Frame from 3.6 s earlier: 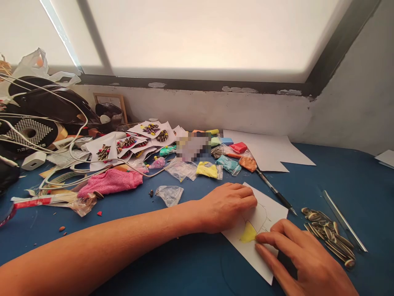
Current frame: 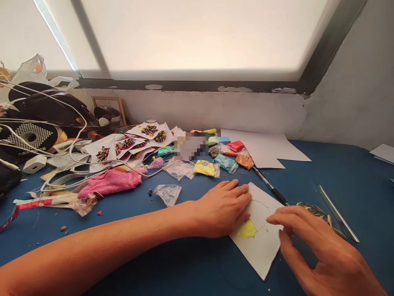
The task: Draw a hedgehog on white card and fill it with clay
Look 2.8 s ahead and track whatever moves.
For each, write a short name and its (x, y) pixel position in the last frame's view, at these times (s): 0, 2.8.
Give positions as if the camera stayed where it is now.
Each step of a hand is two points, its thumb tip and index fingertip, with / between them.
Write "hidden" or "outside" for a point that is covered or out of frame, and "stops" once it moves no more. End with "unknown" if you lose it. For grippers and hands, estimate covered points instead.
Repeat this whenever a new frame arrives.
white card with hedgehog outline: (258, 228) (256, 238)
left hand: (249, 215)/(250, 202) (249, 199)/(252, 191)

